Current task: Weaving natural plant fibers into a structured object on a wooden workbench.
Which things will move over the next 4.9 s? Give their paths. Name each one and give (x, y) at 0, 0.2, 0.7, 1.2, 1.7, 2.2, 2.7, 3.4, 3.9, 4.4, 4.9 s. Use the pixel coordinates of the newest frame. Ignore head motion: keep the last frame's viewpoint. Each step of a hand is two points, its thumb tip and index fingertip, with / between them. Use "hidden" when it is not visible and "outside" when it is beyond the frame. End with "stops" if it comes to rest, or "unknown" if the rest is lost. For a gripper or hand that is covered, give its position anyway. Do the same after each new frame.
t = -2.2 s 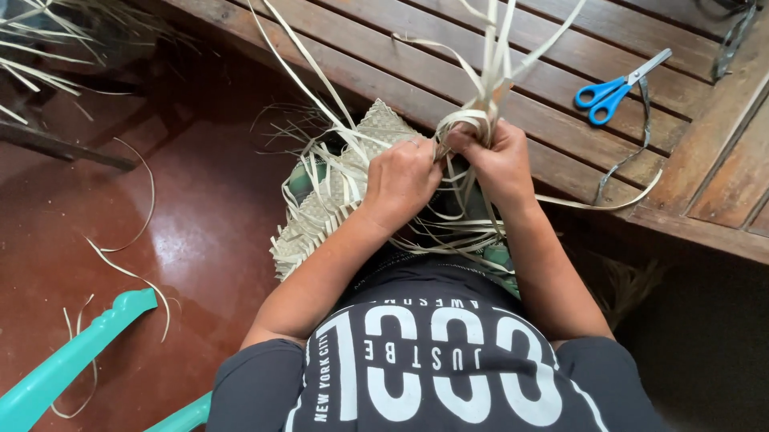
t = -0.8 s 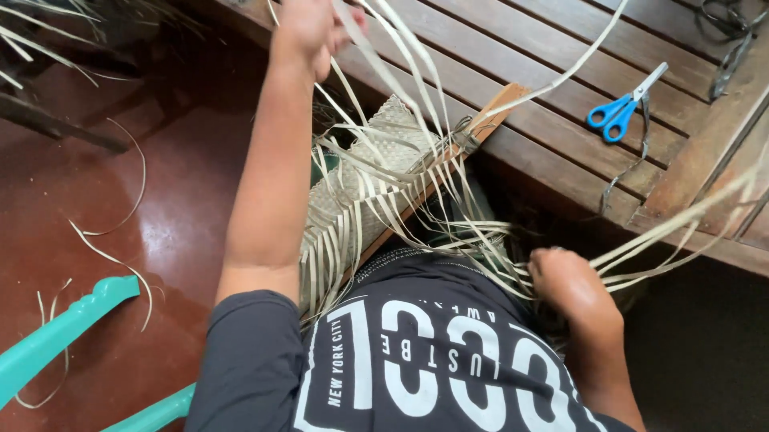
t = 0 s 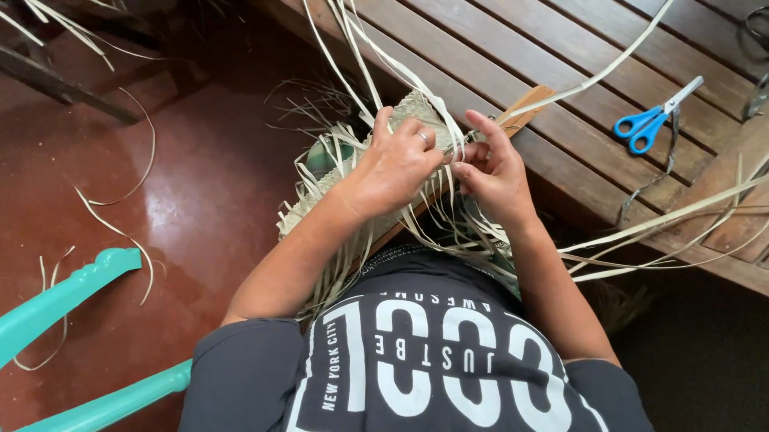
woven palm-fiber mat with loose strands on a wooden clamp: (361, 180) (363, 184) (367, 178) (372, 179) (379, 190) (364, 189) (366, 198) (366, 182) (375, 180) stops
left hand: (434, 160)/(431, 166) (424, 161)/(419, 157) (443, 170)/(439, 165) (452, 179)/(470, 180) (308, 86)/(292, 41) (462, 161)/(455, 169) (292, 65)/(290, 80) (444, 152)/(439, 158) (455, 171)/(450, 174) (455, 166)/(448, 172) (447, 148)/(442, 155)
right hand: (453, 168)/(471, 114) (454, 167)/(471, 118) (484, 131)/(475, 112) (477, 153)/(487, 120) (469, 158)/(471, 152) (467, 165)/(471, 165) (466, 167)/(468, 169) (495, 169)/(491, 165) (480, 152)/(469, 130) (470, 152)/(469, 149) (467, 205)/(473, 196)

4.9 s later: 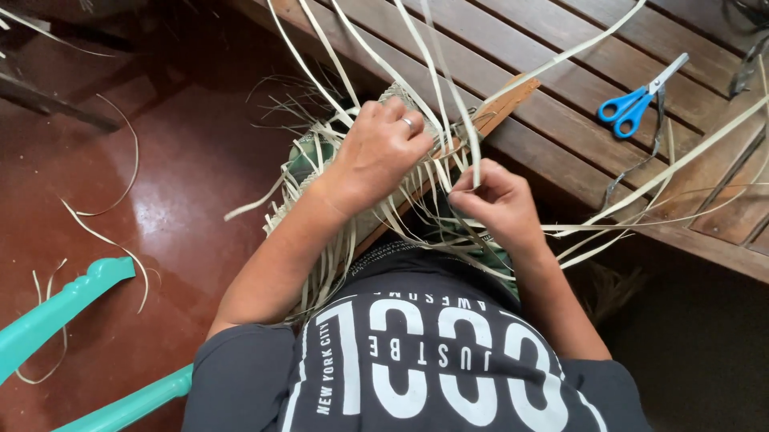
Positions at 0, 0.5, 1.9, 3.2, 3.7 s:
left hand: (423, 143)/(419, 151) (439, 161)/(435, 164) (443, 157)/(439, 158) (453, 155)/(452, 156) (452, 149)/(443, 146)
right hand: (449, 200)/(454, 191) (465, 182)/(473, 175) (484, 175)/(492, 169) (462, 201)/(466, 187) (463, 182)/(468, 185)

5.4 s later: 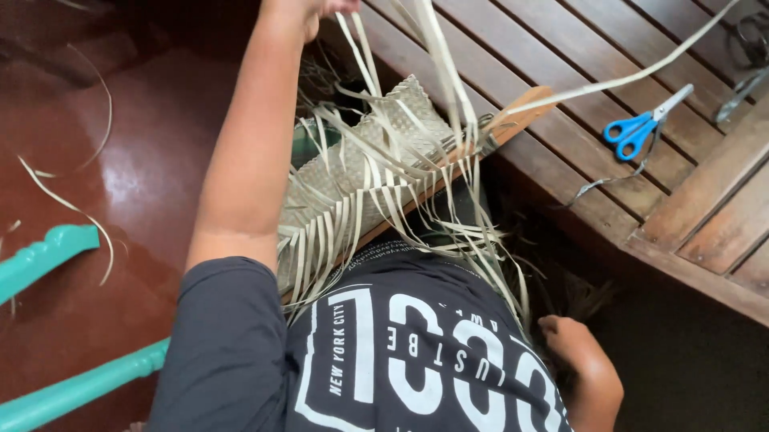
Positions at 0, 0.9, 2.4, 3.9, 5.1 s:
woven palm-fiber mat with loose strands on a wooden clamp: (361, 180) (291, 208) (327, 210) (336, 200) (328, 202)
left hand: (349, 19)/(353, 14) (372, 167)/(370, 170) (432, 164)/(427, 153) (478, 146)/(464, 155) (465, 148)/(463, 151)
right hand: (555, 332)/(542, 323) (404, 170)/(393, 138) (489, 178)/(488, 168) (435, 231)/(439, 239) (730, 148)/(704, 114)

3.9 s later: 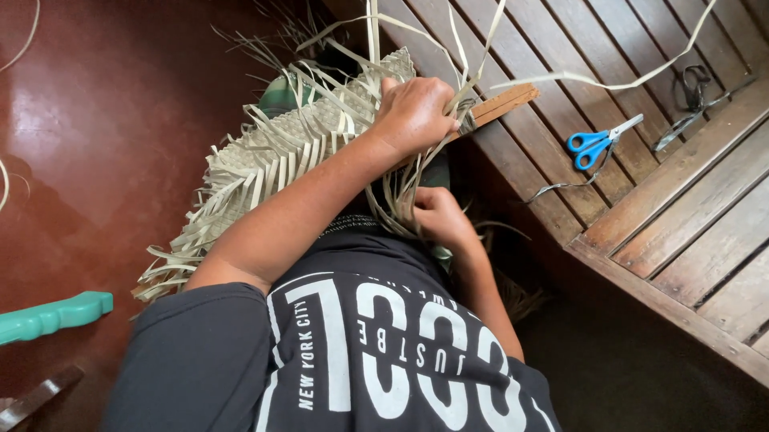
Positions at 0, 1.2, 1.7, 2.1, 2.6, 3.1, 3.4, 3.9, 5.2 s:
left hand: (461, 124)/(448, 130) (448, 124)/(447, 127) (459, 113)/(445, 124) (452, 131)/(445, 129) (456, 122)/(445, 131) (465, 100)/(455, 111) (451, 125)/(443, 113) (444, 125)/(440, 128) (443, 127)/(439, 130)
right hand: (403, 205)/(406, 214) (694, 145)/(678, 112) (481, 116)/(485, 112) (474, 103)/(472, 106) (657, 156)/(637, 126) (465, 135)/(463, 121) (460, 114)/(462, 116) (458, 116)/(456, 120) (485, 99)/(473, 105)

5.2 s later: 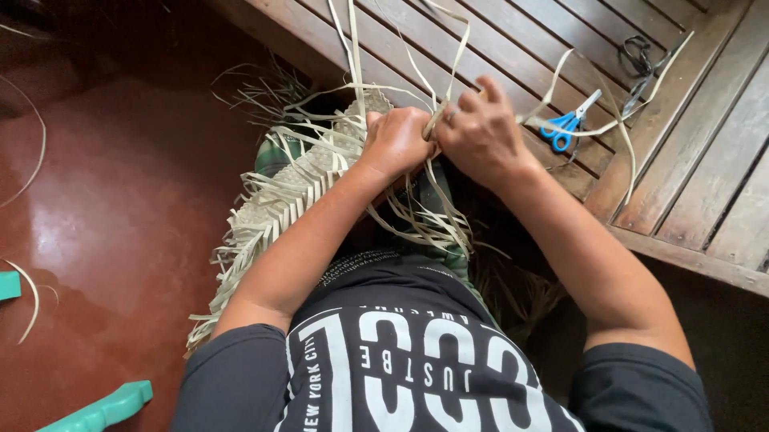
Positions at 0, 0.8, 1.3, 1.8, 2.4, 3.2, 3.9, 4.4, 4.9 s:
woven palm-fiber mat with loose strands on a wooden clamp: (306, 192) (312, 193) (313, 184) (320, 180) (363, 162) (333, 167) (361, 155) (374, 156) (390, 163)
left hand: (428, 143)/(425, 146) (436, 145)/(425, 147) (437, 144)/(425, 143) (436, 134)/(431, 146) outside (421, 144)/(415, 146) (425, 148)/(419, 135) (455, 129)/(458, 125) (451, 129)/(455, 127)
right hand: (459, 111)/(450, 118) (458, 167)/(457, 172) (446, 129)/(448, 136) unknown

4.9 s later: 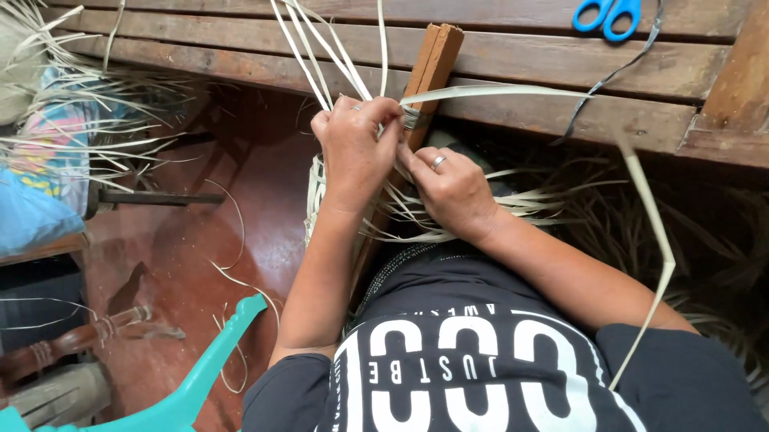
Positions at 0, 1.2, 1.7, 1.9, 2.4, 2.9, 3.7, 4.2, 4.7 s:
left hand: (403, 121)/(402, 119) (399, 109)/(394, 108) (393, 112)/(395, 118) (393, 113)/(393, 114) (399, 132)/(393, 128) (390, 127)/(384, 125) (385, 132)/(377, 140) (389, 133)/(382, 137) (393, 128)/(387, 134)
right hand: (413, 164)/(404, 155) (416, 154)/(400, 136) (420, 159)/(401, 145) (420, 159)/(403, 144) (441, 133)/(433, 114) (386, 94)/(405, 100) (393, 113)/(408, 112) (406, 120)/(398, 115) (377, 90)/(386, 100)

